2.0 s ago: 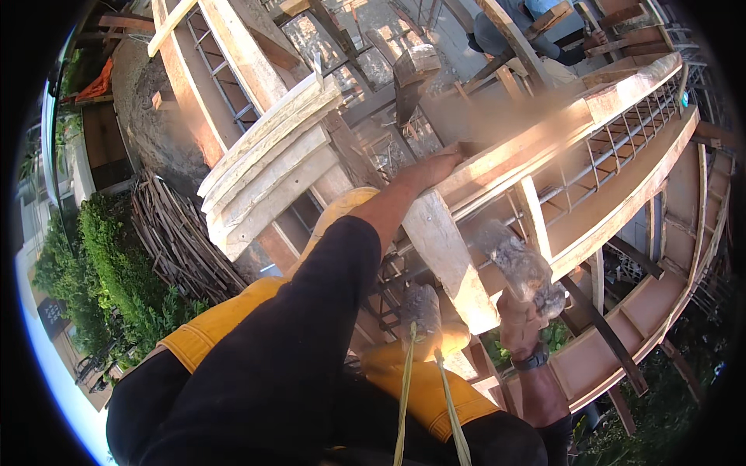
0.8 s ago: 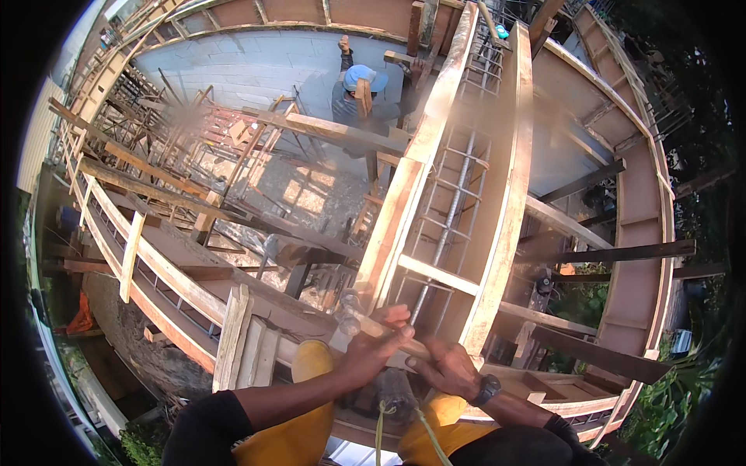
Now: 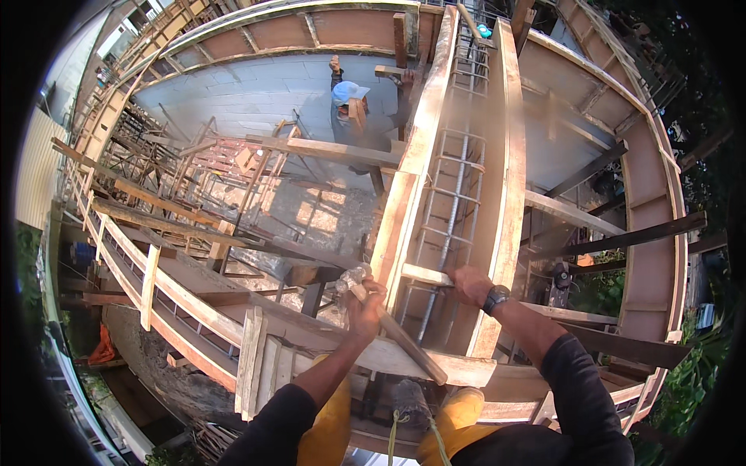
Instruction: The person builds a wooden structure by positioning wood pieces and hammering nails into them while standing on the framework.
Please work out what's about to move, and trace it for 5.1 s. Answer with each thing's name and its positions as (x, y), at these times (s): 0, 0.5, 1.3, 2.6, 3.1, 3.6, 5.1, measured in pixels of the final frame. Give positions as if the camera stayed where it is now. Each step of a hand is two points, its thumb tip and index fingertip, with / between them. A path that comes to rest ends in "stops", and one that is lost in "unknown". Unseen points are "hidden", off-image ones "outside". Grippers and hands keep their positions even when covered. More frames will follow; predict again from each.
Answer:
wooden-handled ball-peen hammer: (390, 326) (394, 328) (406, 293) (402, 291) (402, 291) (407, 295) (408, 301)
short wooden spacer block: (439, 278) (443, 283) (478, 127) (464, 167) (464, 161) (467, 156) (465, 153)
left hand: (381, 299)/(381, 295) (385, 301)/(384, 298) (404, 266)/(409, 259) (404, 274)/(407, 261) (405, 274)/(408, 261) (407, 275)/(411, 265) (414, 286)/(417, 271)
right hand: (443, 291)/(449, 277) (453, 293)/(457, 278) (479, 146)/(479, 128) (478, 177)/(479, 162) (479, 175)/(479, 161) (481, 171)/(480, 157) (469, 164)/(473, 151)

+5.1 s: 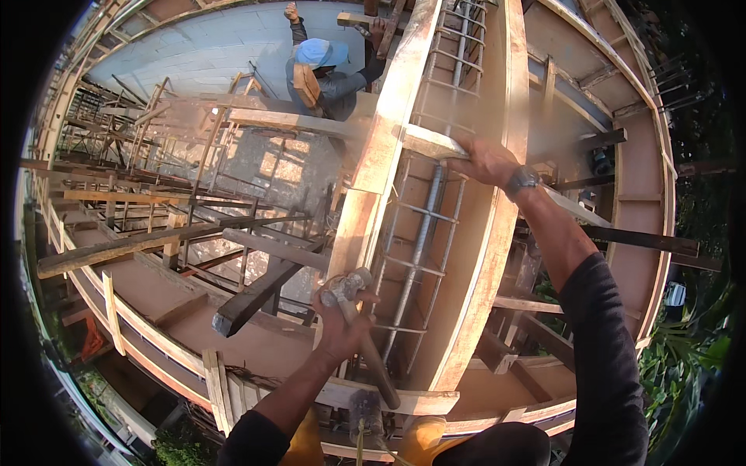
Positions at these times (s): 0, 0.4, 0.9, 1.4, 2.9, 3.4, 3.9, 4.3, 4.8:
wooden-handled ball-peen hammer: (365, 340) (368, 338) (368, 338) (366, 338) (501, 282) (514, 243) (483, 229) (476, 237) (527, 223)
short wooden spacer block: (443, 146) (442, 155) (438, 161) (437, 166) (455, 177) stops
left hand: (371, 322)/(375, 302) (373, 318)/(374, 298) (373, 318)/(373, 296) (373, 319)/(374, 296) (417, 171)/(420, 142) (414, 170)/(419, 150) (415, 177)/(417, 156) stops
right hand: (448, 164)/(454, 143) (443, 171)/(455, 158) (445, 180)/(454, 165) (443, 182)/(450, 163) (505, 299)/(520, 279) (516, 256)/(533, 246) (489, 234)/(478, 253) (475, 247)/(469, 261) (522, 231)/(540, 221)

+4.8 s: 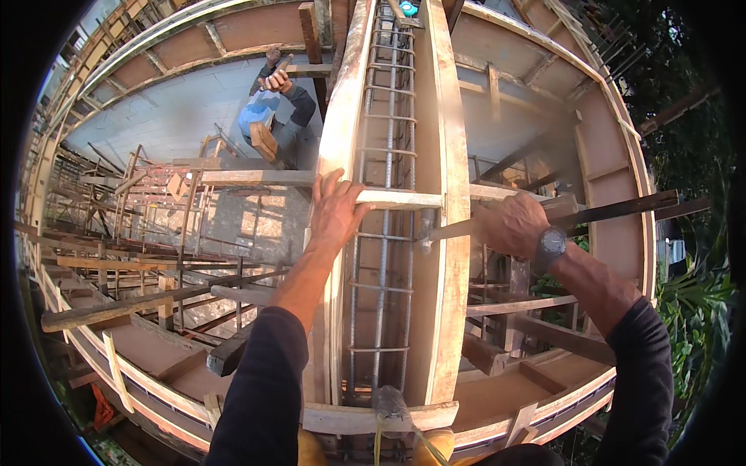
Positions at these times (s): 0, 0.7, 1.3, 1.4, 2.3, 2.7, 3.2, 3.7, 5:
wooden-handled ball-peen hammer: (480, 225) (435, 243) (475, 234) (461, 240) (447, 184) (418, 184) (417, 179) (405, 190) (408, 223)
tapered pale wooden plank: (215, 426) (215, 426) (215, 426) (215, 426) (215, 426) (223, 434) (225, 430) (183, 430) (323, 102)
left hand: (371, 207)/(363, 188) (359, 210)/(360, 190) (371, 202)/(373, 183) (366, 208)/(368, 190) (160, 315)/(148, 293) (268, 440)/(213, 423) (236, 431)/(217, 425) (204, 441)/(177, 434) (332, 129)/(306, 99)
right hand: (477, 233)/(493, 219) (439, 245)/(440, 265) (477, 235)/(474, 251) (464, 245)/(461, 262) (450, 210)/(461, 201) (421, 204)/(432, 187) (423, 196)/(435, 189) (408, 207)/(421, 194) (408, 236)/(425, 218)

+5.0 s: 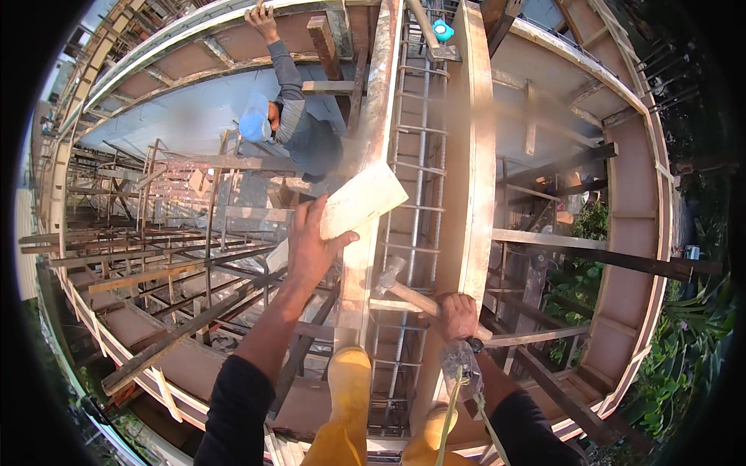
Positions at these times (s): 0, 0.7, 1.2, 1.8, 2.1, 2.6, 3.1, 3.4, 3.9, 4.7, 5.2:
wooden-handled ball-peen hammer: (425, 304) (536, 266) (528, 311) (508, 308) (515, 316) (526, 315) (522, 314) (521, 312) (485, 270) stops
tapered pale wooden plank: (344, 212) (414, 235) (422, 247) (431, 248) (446, 202) (423, 239) stops
left hand: (356, 238)/(326, 197) (416, 253)/(422, 208) (412, 262)/(410, 223) (413, 251)/(420, 222) (418, 222)/(405, 217) (442, 242)/(437, 237) (424, 230)/(419, 229) (422, 231)/(414, 229) (425, 230)/(422, 232) (446, 432)/(447, 423) (445, 420)/(456, 406)
right hand: (424, 317)/(441, 301) (520, 283)/(529, 275) (515, 330)/(524, 321) (500, 328)/(501, 324) (510, 328)/(506, 329) (521, 325)/(513, 329) (517, 326)/(513, 330) (516, 325)/(509, 331) (486, 291)/(492, 291) (479, 284)/(487, 284) (481, 285)/(488, 283)

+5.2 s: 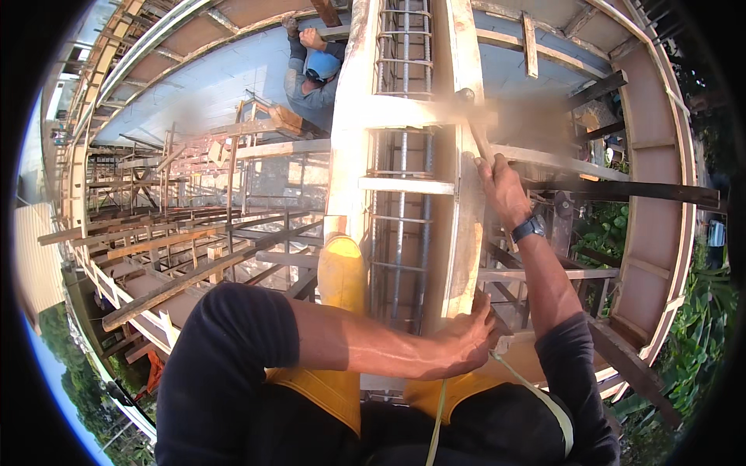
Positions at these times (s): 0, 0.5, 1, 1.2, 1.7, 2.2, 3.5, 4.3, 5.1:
wooden-handled ball-peen hammer: (483, 142) (439, 110) (429, 116) (432, 116) (428, 120) (483, 169) (523, 170) (529, 161) (511, 157)
tapered pale wooden plank: (410, 113) (415, 114) (413, 131) (415, 122) (412, 128) stops
steel nail: hidden hidden hidden hidden hidden (444, 205) (469, 127) stops
left hand: (457, 341)/(471, 323) (458, 330)/(459, 321) (456, 283)/(460, 280) (468, 334)/(479, 327) (471, 314)/(473, 305) (427, 200)/(429, 201) (469, 128)/(464, 124) (448, 113)/(447, 98) (446, 113)/(431, 118)
right hand: (481, 161)/(492, 167) (448, 142)/(456, 123) (444, 141)/(445, 122) (446, 143)/(448, 124) (443, 143)/(445, 128) (457, 210)/(459, 188) (518, 184)/(519, 192) (523, 183)/(531, 194) (509, 181)/(521, 183)

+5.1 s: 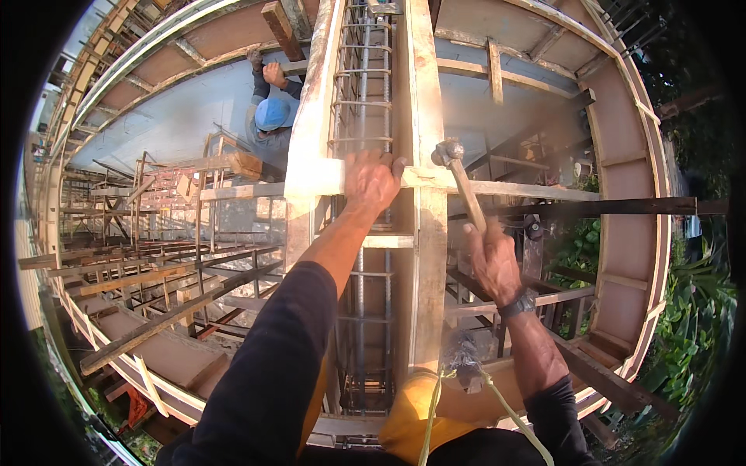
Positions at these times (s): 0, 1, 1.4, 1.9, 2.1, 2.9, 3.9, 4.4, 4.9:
wooden-handled ball-peen hammer: (471, 204) (478, 204) (467, 219) (460, 201) (447, 205) (456, 206) (391, 186) (329, 192) (328, 180)
left hand: (402, 159)/(386, 163) (392, 161)/(379, 165) (396, 163)/(382, 165) (422, 188)/(409, 165) (461, 380)/(459, 365) (446, 389)/(447, 383) (294, 177)/(294, 172) (301, 178)/(301, 174) (290, 187)/(278, 179)
right hand: (468, 231)/(482, 231) (474, 230)/(477, 232) (468, 241)/(471, 243) (464, 221)/(465, 235) (456, 221)/(455, 235) (459, 221)/(456, 237) (396, 212)/(408, 229) (333, 213)/(353, 205) (332, 210)/(353, 199)

